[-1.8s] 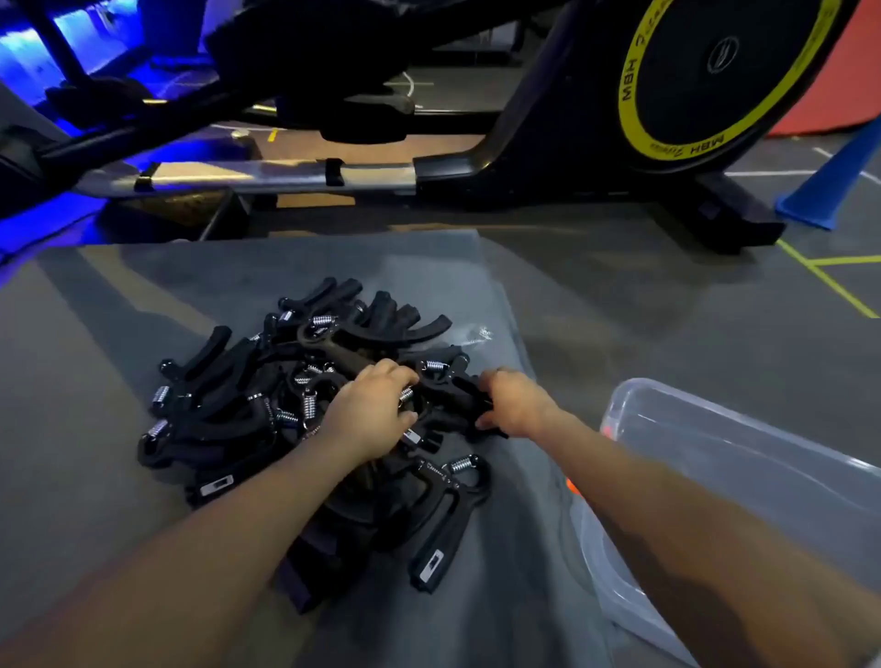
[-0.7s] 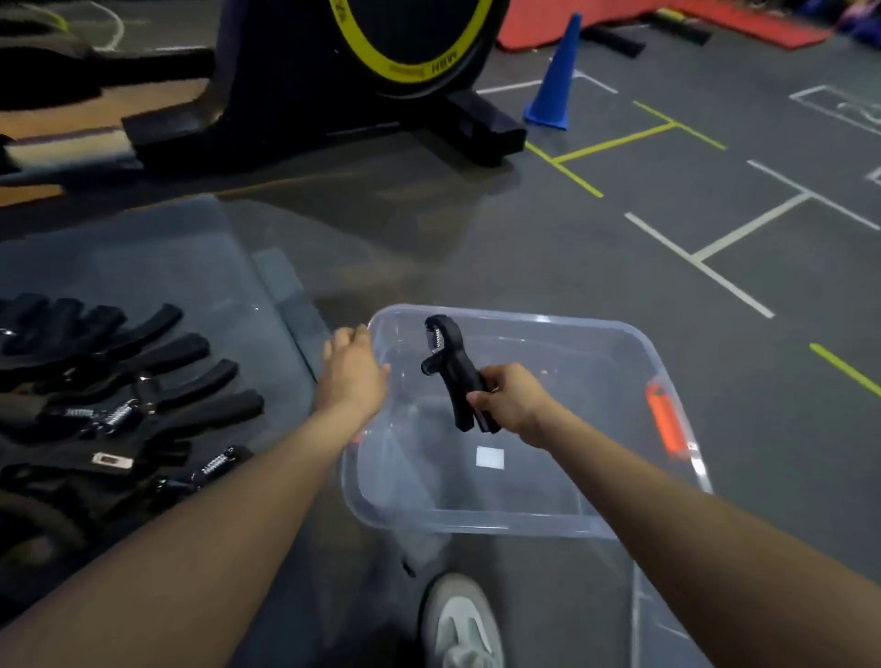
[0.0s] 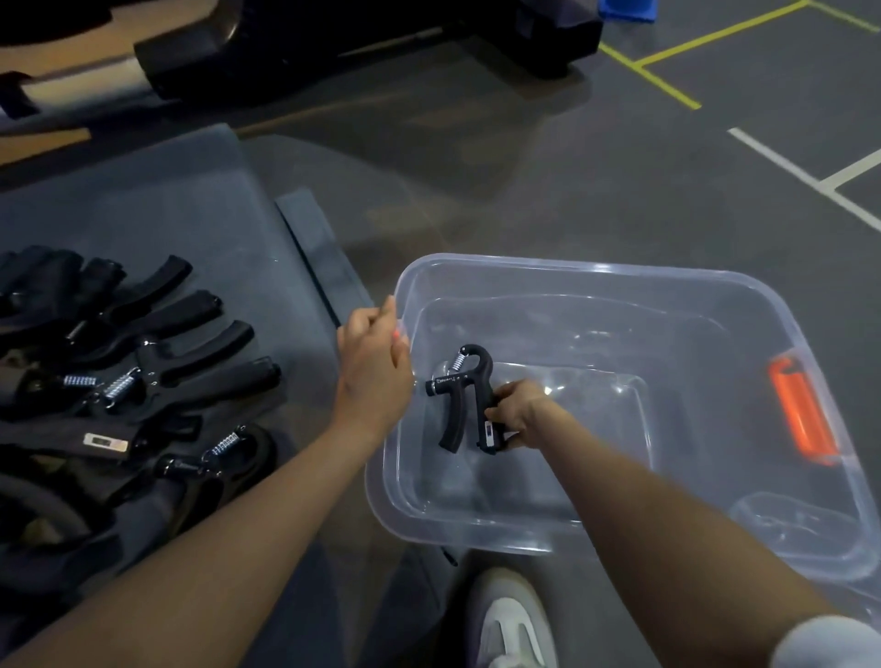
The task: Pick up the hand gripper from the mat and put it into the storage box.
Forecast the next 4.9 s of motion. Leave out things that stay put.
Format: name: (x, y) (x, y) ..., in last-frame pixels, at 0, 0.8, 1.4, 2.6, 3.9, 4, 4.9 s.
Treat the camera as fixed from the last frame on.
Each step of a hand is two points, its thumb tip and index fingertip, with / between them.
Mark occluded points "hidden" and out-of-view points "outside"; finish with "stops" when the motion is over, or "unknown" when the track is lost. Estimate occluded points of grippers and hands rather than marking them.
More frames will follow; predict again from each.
black hand gripper: (193, 376) (193, 376) (187, 374) (474, 286) (468, 400) (471, 402) (459, 420)
left hand: (396, 325)/(387, 290) (341, 338)/(333, 301) (5, 495)/(13, 442) (399, 361)/(398, 317) (394, 335)/(391, 279) (396, 334)/(390, 280) (85, 523)/(100, 463)
right hand: (490, 420)/(479, 408) (428, 343)/(434, 316) (213, 410)/(228, 376) (503, 327)/(500, 329) (491, 418)/(480, 399) (493, 405)/(484, 379) (217, 478)/(255, 448)

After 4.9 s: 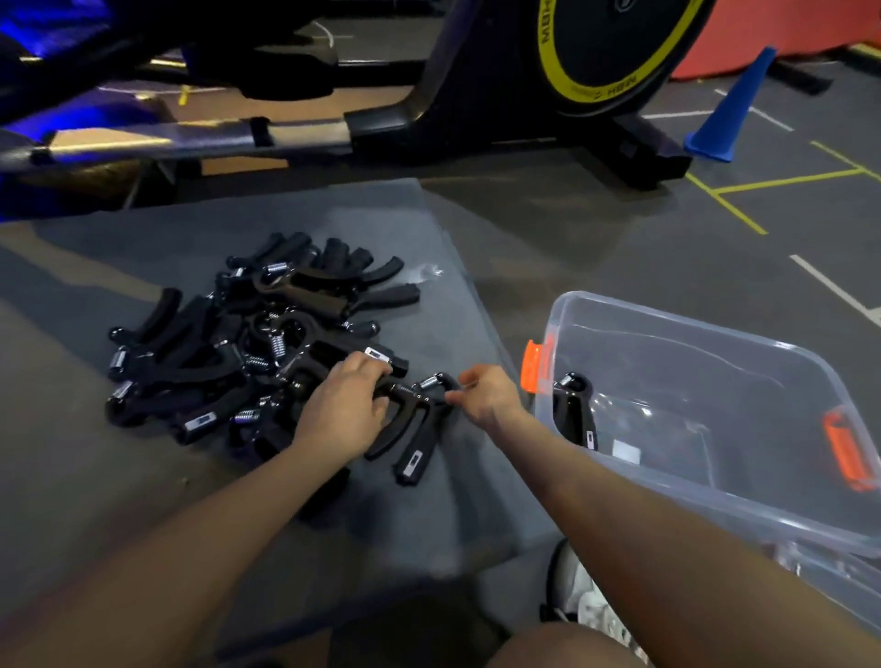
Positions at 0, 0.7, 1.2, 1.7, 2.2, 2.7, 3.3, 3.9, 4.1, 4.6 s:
black hand gripper: (416, 420) (426, 415) (550, 332) (607, 374) (574, 403) (573, 407) (581, 399) stops
left hand: (385, 395)/(389, 365) (375, 402)/(377, 375) (501, 322)/(502, 294) (568, 351)/(566, 314) (551, 346)/(558, 309) (555, 344)/(558, 309) (507, 329)/(501, 301) (272, 357)/(266, 327) (276, 366)/(269, 338) (285, 356)/(279, 327)
right hand: (445, 395)/(458, 387) (440, 427)/(454, 421) (576, 355)/(577, 351) (620, 392)/(624, 389) (593, 412)/(597, 409) (584, 421)/(581, 407) (577, 323)/(580, 310) (355, 344)/(363, 328) (354, 352)/(364, 326) (364, 357)/(371, 343)

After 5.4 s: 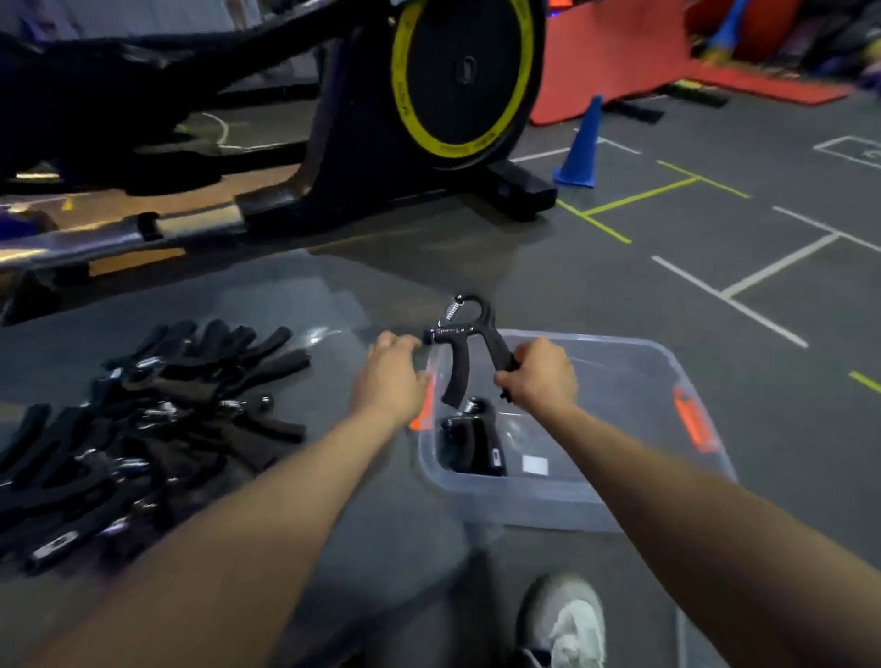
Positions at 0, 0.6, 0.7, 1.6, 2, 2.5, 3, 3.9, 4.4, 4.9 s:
black hand gripper: (468, 344) (481, 408) (476, 413) (478, 422) (472, 433) (472, 433) (472, 433) (472, 433) (472, 433) hidden
black hand gripper: (220, 443) (220, 443) (220, 443) (220, 443) (220, 443) (206, 439) (224, 432) (463, 352) (499, 386) (474, 419)
left hand: (420, 370)/(416, 343) (434, 387)/(438, 345) (430, 387)/(436, 346) (436, 377)/(432, 350) (305, 410)/(296, 382) (157, 502)/(149, 466) (201, 471)/(194, 440) (461, 377)/(462, 375) (451, 383)/(448, 362) (430, 400)/(426, 369)
right hand: (500, 378)/(508, 377) (498, 428)/(504, 430) (490, 434)/(499, 436) (485, 405)/(494, 392) (374, 380)/(386, 365) (231, 468)/(256, 446) (268, 461)/(275, 450) (477, 387)/(478, 379) (513, 411)/(520, 408) (487, 435)/(494, 429)

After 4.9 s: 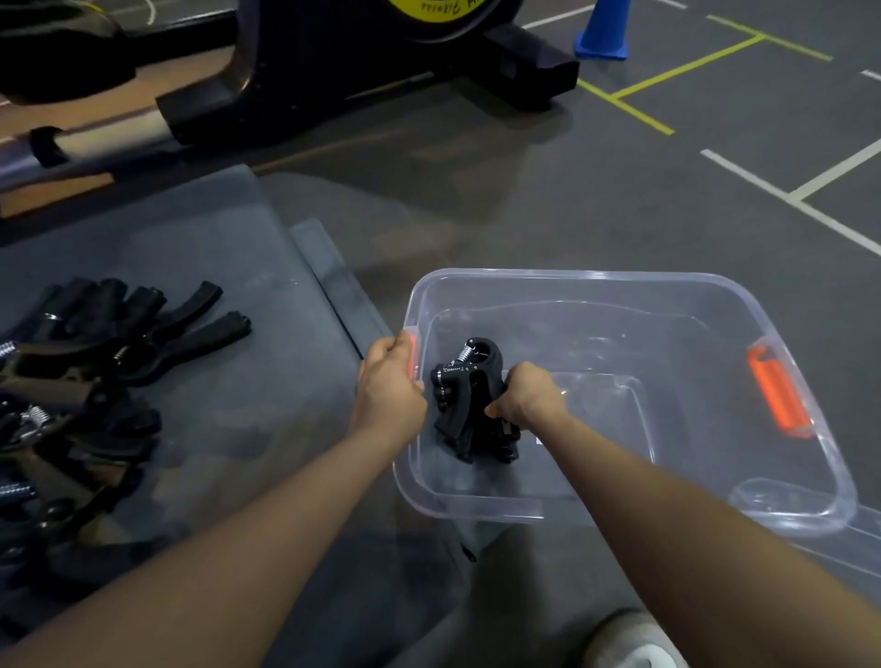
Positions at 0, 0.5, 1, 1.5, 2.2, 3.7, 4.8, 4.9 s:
black hand gripper: (475, 393) (470, 394) (465, 410) (465, 410) (465, 410) (465, 410) hidden hidden
black hand gripper: hidden hidden (30, 555) (30, 555) (72, 574) (362, 309) (470, 383) (472, 382)
left hand: (412, 380)/(406, 334) (414, 376)/(405, 327) (401, 366)/(389, 325) (89, 539)/(75, 485) outside (393, 312)/(370, 302) (409, 399)/(411, 345) (409, 396)/(408, 342)
right hand: (492, 412)/(502, 404) (488, 401)/(480, 399) (456, 353)/(468, 325) (151, 467)/(191, 412) (102, 567)/(131, 528) (401, 383)/(404, 343) (492, 397)/(497, 386) (492, 392)/(492, 384)

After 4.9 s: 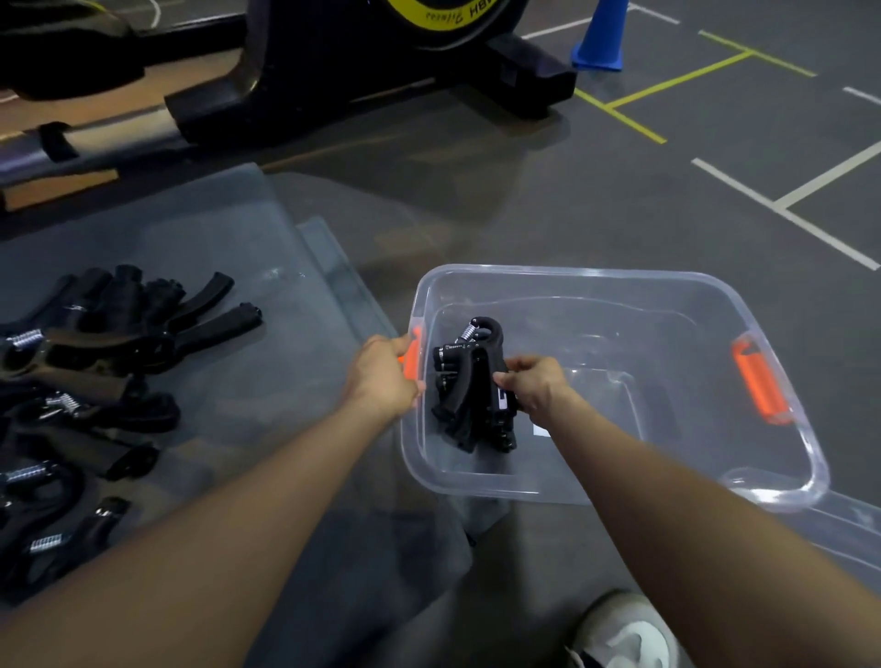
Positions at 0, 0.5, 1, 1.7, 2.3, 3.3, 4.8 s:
black hand gripper: (66, 545) (66, 545) (66, 545) (87, 583) (115, 548) (519, 307) (546, 395)
left hand: (415, 383)/(413, 333) (417, 381)/(412, 336) (198, 467)/(188, 434) outside (62, 615)/(67, 586) (502, 315)/(479, 349) (502, 383)/(493, 339)
right hand: (492, 382)/(492, 375) (488, 377)/(496, 359) (290, 386)/(303, 359) (82, 613)/(105, 536) (157, 544)/(154, 549) (517, 348)/(516, 327) (564, 395)/(551, 385)

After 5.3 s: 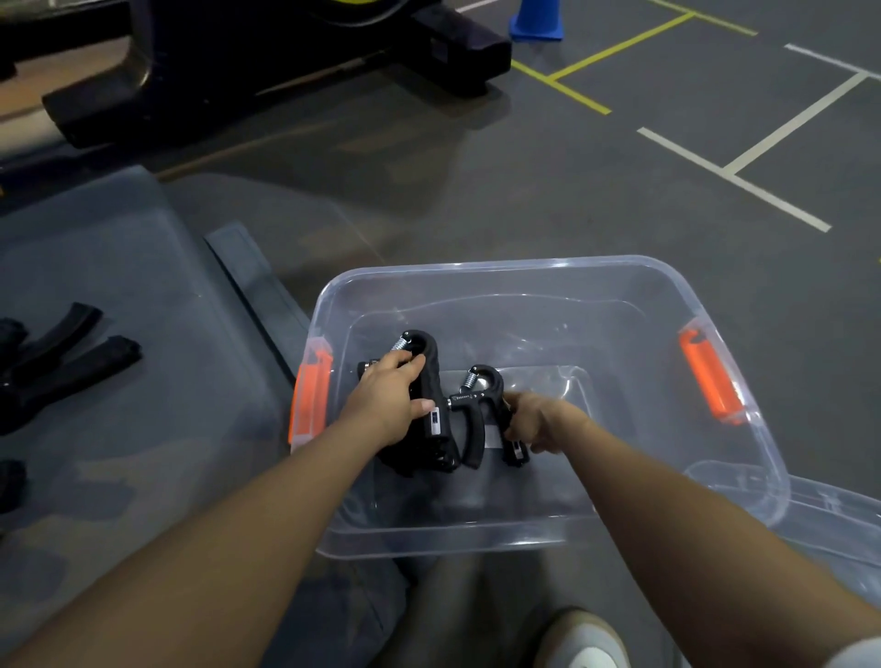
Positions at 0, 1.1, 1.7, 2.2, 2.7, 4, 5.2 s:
black hand gripper: (486, 412) (429, 468) (429, 468) (429, 468) (429, 468) hidden hidden
black hand gripper: hidden outside outside outside (228, 405) (479, 404) (381, 448)
left hand: (431, 398)/(421, 347) outside outside outside (305, 489)/(293, 459) (325, 351)/(307, 295) outside
right hand: (513, 429)/(492, 404) outside outside outside (258, 435)/(286, 439) (505, 409)/(510, 409) (40, 450)/(77, 414)

